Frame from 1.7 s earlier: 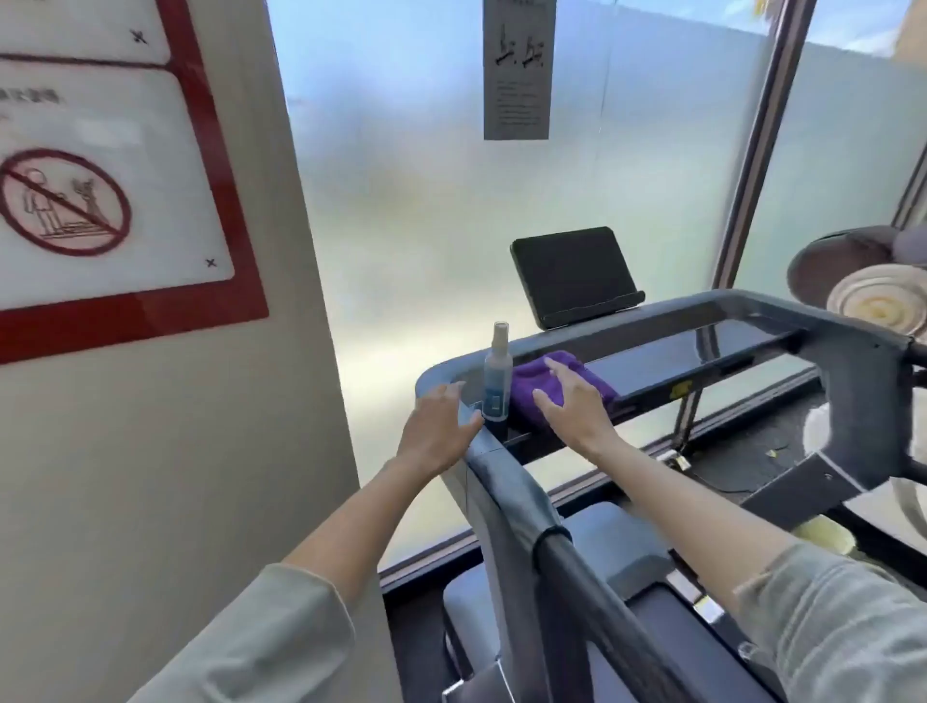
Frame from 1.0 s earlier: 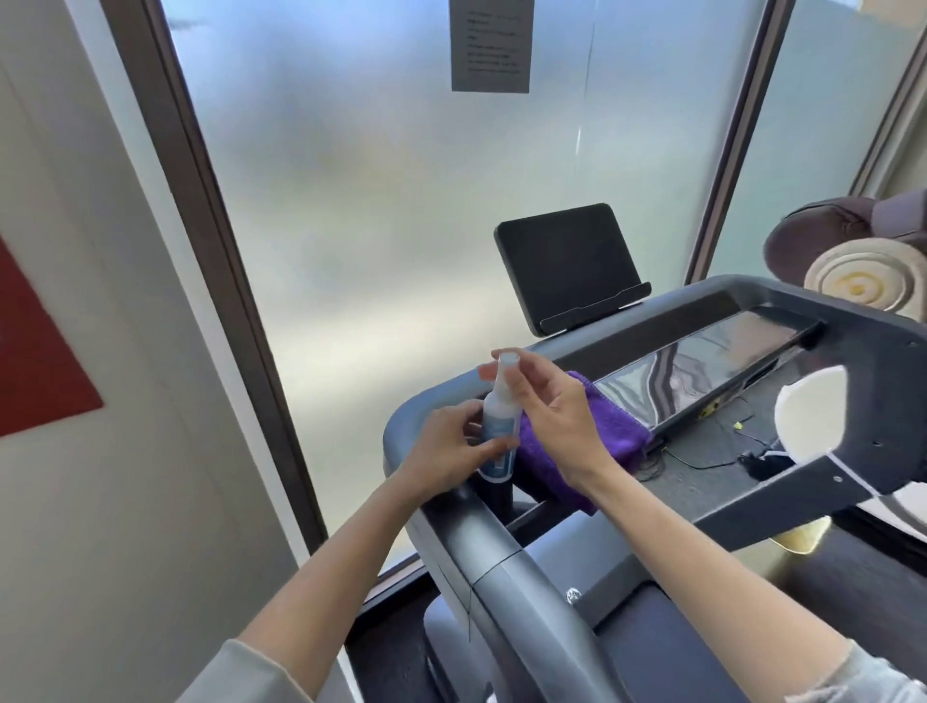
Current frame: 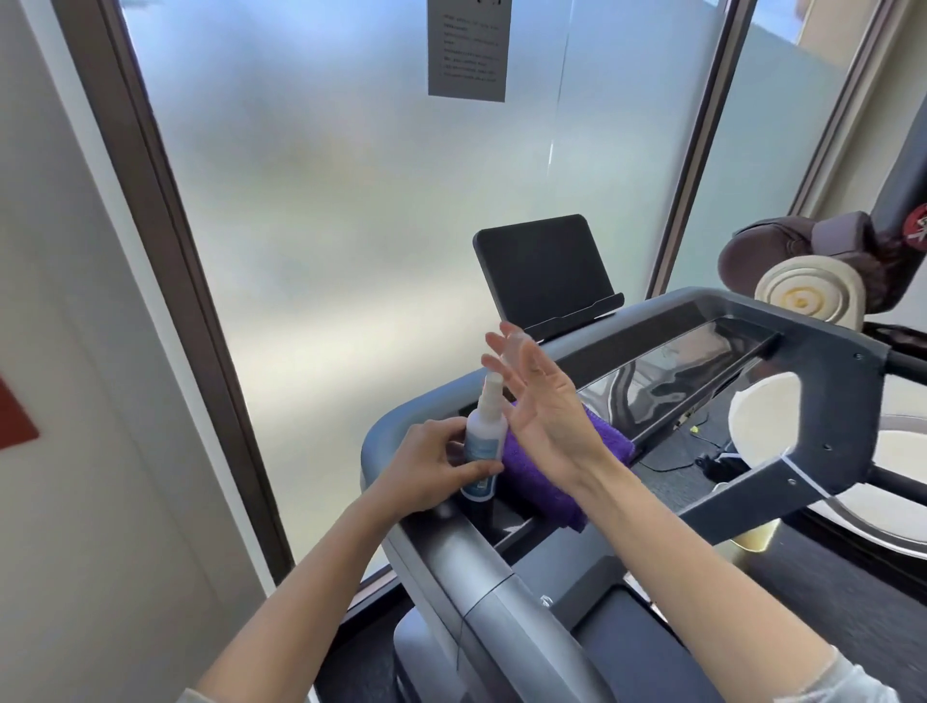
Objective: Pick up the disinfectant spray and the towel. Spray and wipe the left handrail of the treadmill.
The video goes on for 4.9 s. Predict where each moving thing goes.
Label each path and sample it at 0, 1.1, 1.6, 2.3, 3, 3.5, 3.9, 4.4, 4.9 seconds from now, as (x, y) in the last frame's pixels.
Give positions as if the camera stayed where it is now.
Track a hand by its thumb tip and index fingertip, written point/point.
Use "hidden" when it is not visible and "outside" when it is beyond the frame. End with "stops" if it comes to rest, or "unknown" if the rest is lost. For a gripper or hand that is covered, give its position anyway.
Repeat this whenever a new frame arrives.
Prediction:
white spray bottle with blue label: (484, 442) (433, 414) (505, 427) (520, 408) (537, 400) (582, 417) (616, 423) (626, 406) (720, 493)
purple towel: (562, 465) (562, 465) (562, 465) (562, 465) (562, 465) (535, 455) (547, 447) (534, 339) (540, 395)
small clear bottle cap: (516, 346) (465, 471) hidden hidden hidden (461, 473) (461, 473) (461, 473) hidden
left hand: (499, 464)/(490, 439) (459, 421)/(449, 405) (542, 438)/(485, 435) (546, 423)/(507, 404) (549, 426)/(520, 388) (525, 433)/(497, 418) (531, 438)/(512, 428) (523, 326)/(506, 311) (517, 344)/(511, 335)
right hand: (528, 344)/(493, 325) (466, 475)/(454, 443) (517, 344)/(516, 330) (561, 329)/(560, 322) (520, 397)/(553, 306) (558, 413)/(589, 328) (587, 419)/(623, 335) (592, 408)/(631, 315) (665, 435)/(705, 352)

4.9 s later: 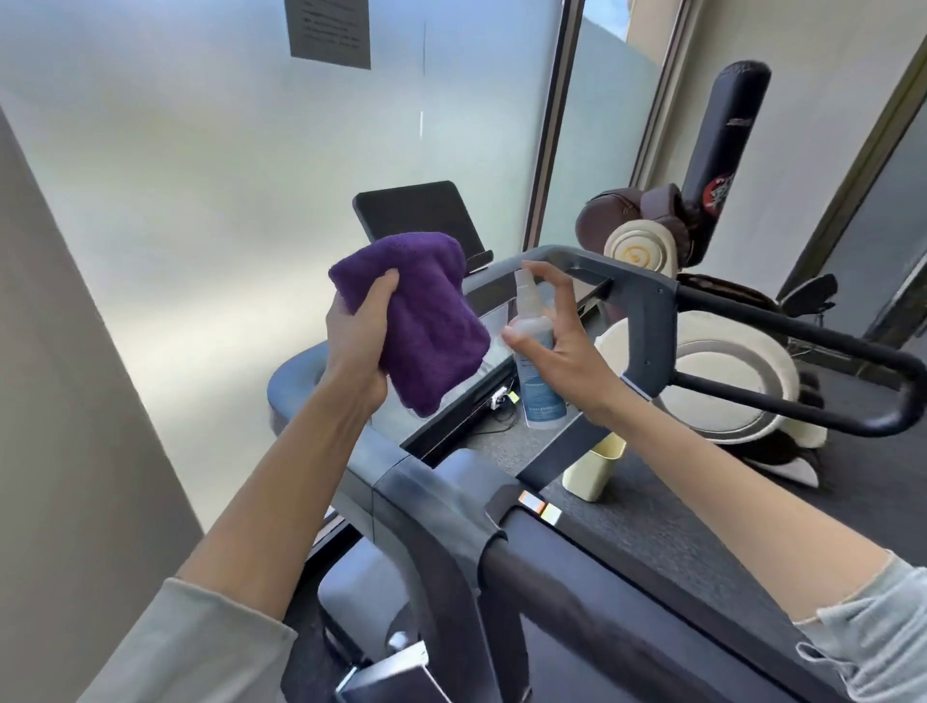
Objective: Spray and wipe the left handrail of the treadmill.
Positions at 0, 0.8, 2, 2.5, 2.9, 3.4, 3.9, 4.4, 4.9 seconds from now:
white spray bottle with blue label: (536, 357) (701, 508) (673, 575) (745, 591) (792, 627) (887, 664) outside outside outside
purple towel: (417, 315) outside outside outside outside outside outside outside outside
left hand: (394, 272)/(389, 267) (520, 547)/(499, 544) outside outside outside outside outside outside outside
right hand: (503, 328)/(523, 266) (663, 517)/(640, 411) (645, 581)/(605, 528) (723, 598)/(678, 534) (764, 619)/(732, 570) (851, 655)/(828, 596) outside outside outside

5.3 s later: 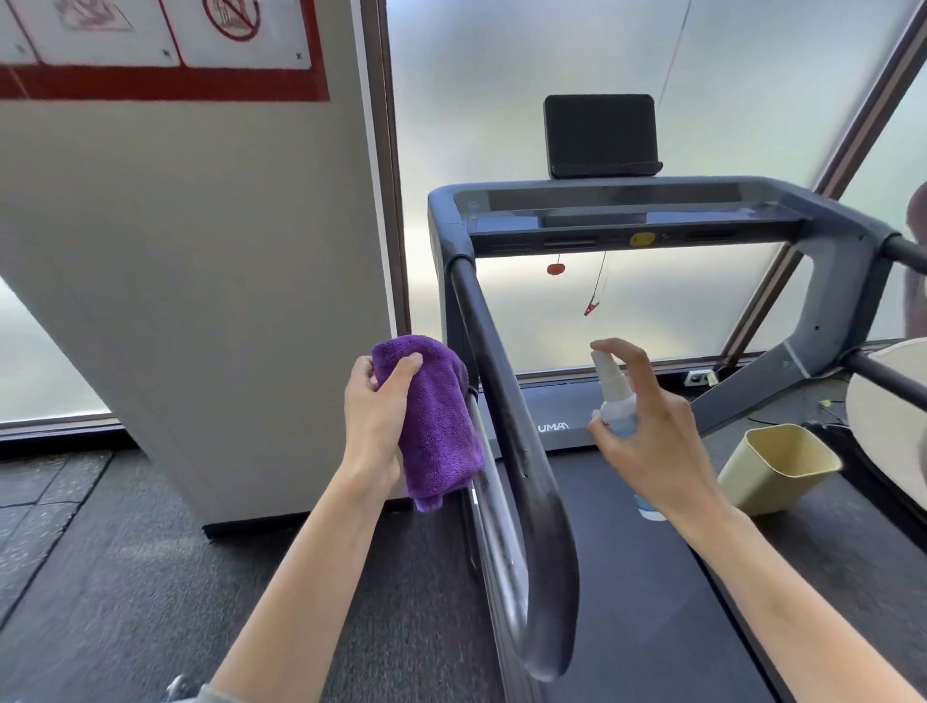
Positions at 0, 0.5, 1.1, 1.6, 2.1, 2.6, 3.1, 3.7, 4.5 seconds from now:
white spray bottle with blue label: (630, 436) (611, 421) (569, 370) (551, 335) (585, 378) (573, 355) (590, 371) (605, 399) (658, 482)
purple towel: (433, 417) (495, 372) (480, 315) (469, 287) (492, 356) (479, 311) (483, 331) (505, 405) (560, 523)
left hand: (419, 352)/(409, 361) (522, 348)/(530, 337) (510, 300)/(494, 291) (500, 282)/(485, 273) (525, 346)/(509, 334) (502, 297)/(490, 287) (504, 320)/(493, 302) (539, 381)/(520, 363) (618, 543)/(585, 496)
right hand: (595, 413)/(595, 344) (579, 400)/(583, 340) (544, 355)/(550, 299) (533, 324)/(539, 268) (558, 362)/(566, 306) (551, 344)/(555, 289) (561, 359)/(573, 299) (569, 385)/(587, 322) (612, 458)/(632, 397)

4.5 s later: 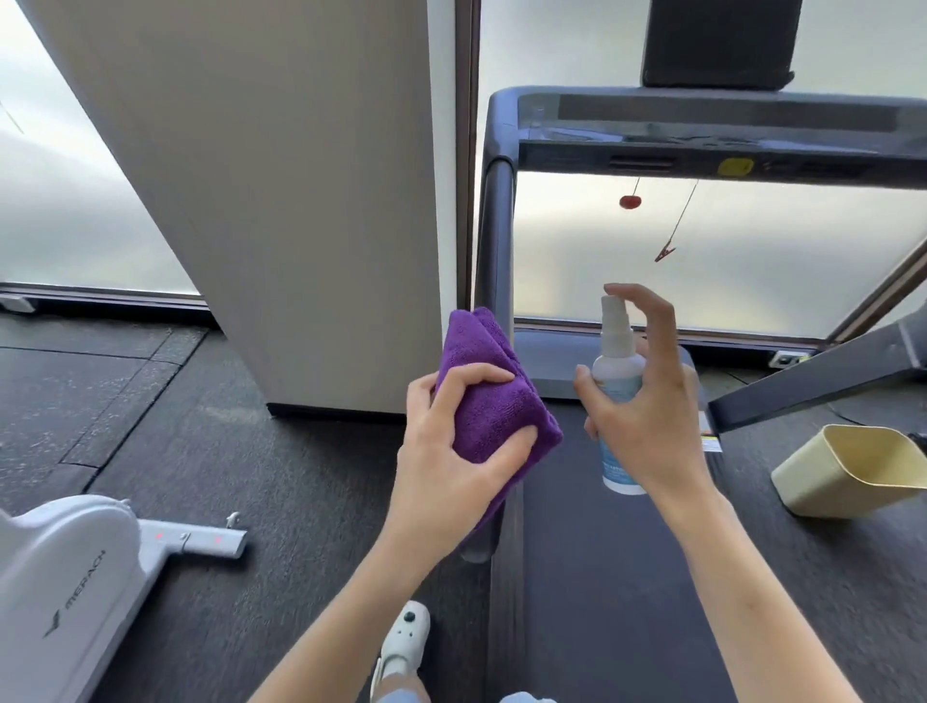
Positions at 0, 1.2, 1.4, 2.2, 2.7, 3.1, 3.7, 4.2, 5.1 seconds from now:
white spray bottle with blue label: (621, 397) (590, 560) (600, 598) (613, 633) (604, 562) (597, 421) (570, 295) (569, 294) (597, 366)
purple towel: (490, 406) (370, 510) (389, 470) (477, 435) (479, 431) (490, 340) (501, 250) (500, 219) (488, 358)
left hand: (545, 438)/(522, 386) (332, 494)/(310, 435) (384, 460)/(349, 390) (527, 397)/(467, 317) (489, 369)/(465, 322) (507, 278)/(503, 288) (513, 192)/(515, 216) (521, 180)/(515, 205) (519, 292)/(508, 307)
right hand: (583, 369)/(609, 299) (555, 549)/(573, 483) (560, 564)/(586, 501) (577, 578)/(621, 515) (570, 521)/(603, 460) (565, 398)/(594, 329) (552, 288)/(573, 220) (555, 283)/(571, 220) (573, 344)/(593, 281)

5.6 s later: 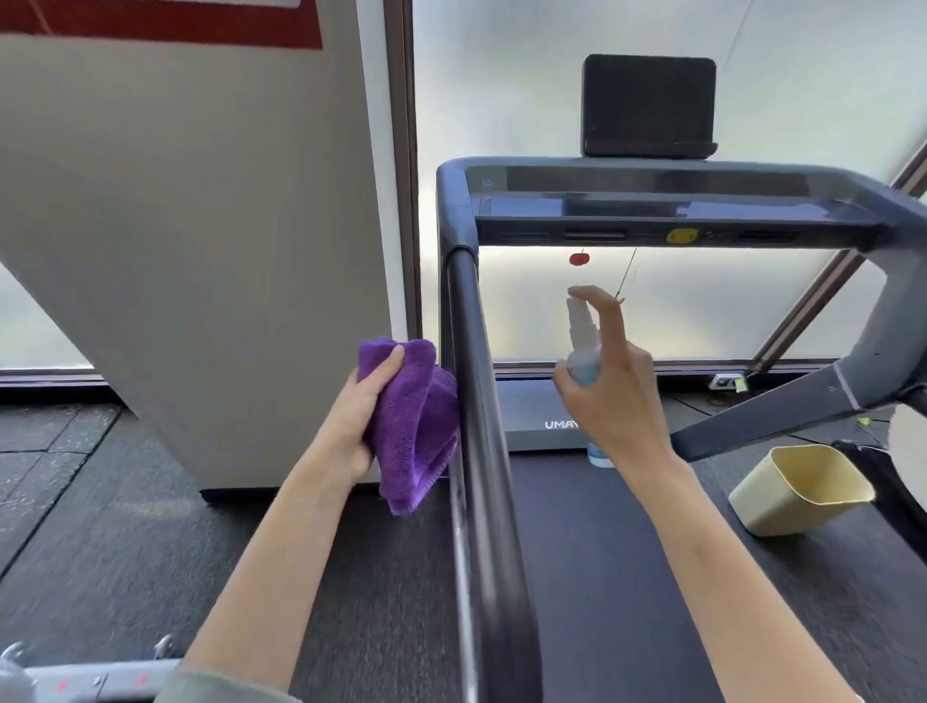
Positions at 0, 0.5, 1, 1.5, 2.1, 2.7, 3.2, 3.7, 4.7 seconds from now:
white spray bottle with blue label: (589, 380) (545, 323) (578, 394) (620, 471) (617, 507) (593, 451) (573, 419) (588, 451) (573, 420)
purple towel: (411, 417) (361, 384) (375, 406) (390, 447) (416, 499) (480, 418) (469, 330) (485, 447) (475, 341)
left hand: (408, 343)/(411, 351) (336, 317)/(355, 318) (351, 338)/(368, 334) (369, 375)/(385, 367) (425, 433)/(383, 398) (520, 382)/(478, 320) (514, 319)/(465, 264) (544, 424)/(497, 344) (517, 330)/(484, 281)
right hand: (566, 362)/(574, 292) (531, 316)/(534, 258) (559, 380)/(553, 315) (587, 450)/(592, 383) (582, 482)/(592, 417) (562, 431)/(576, 366) (550, 400)/(560, 334) (560, 431)/(572, 367) (552, 407)/(557, 344)

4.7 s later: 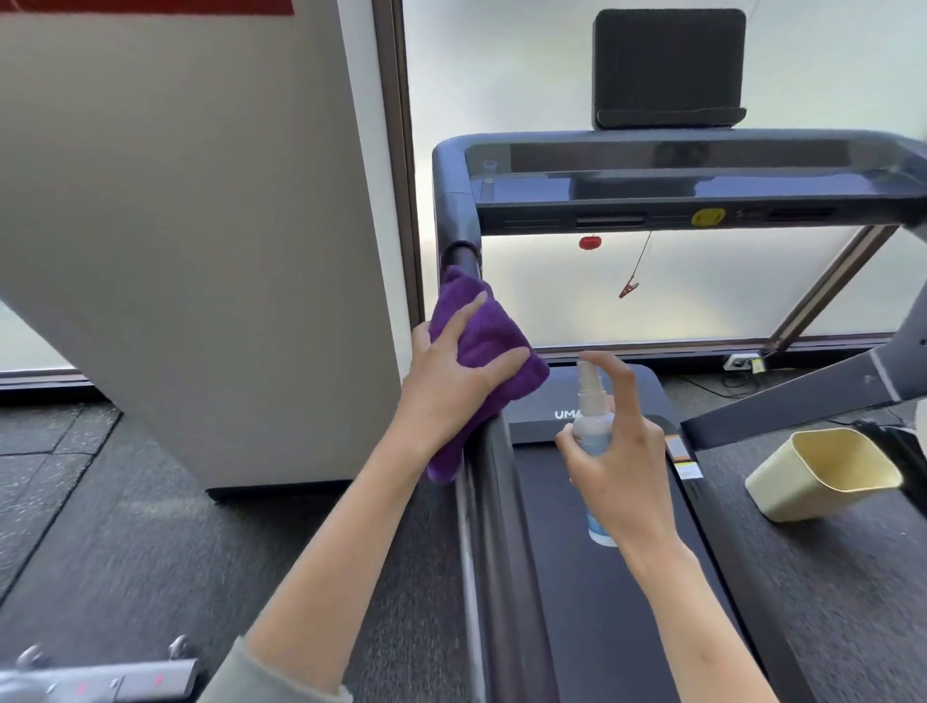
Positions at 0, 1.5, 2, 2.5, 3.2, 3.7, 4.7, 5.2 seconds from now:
white spray bottle with blue label: (595, 451) (577, 432) (606, 486) (640, 604) outside outside outside outside
purple towel: (479, 359) (470, 308) (483, 368) (498, 477) outside outside outside outside
left hand: (528, 348)/(488, 287) (497, 280)/(459, 251) (501, 346)/(470, 317) (526, 460)/(474, 387) (592, 698)/(484, 542) outside outside outside
right hand: (570, 431)/(576, 362) (550, 409)/(561, 343) (578, 457)/(591, 389) (594, 558)/(618, 487) outside/(709, 662) outside outside outside

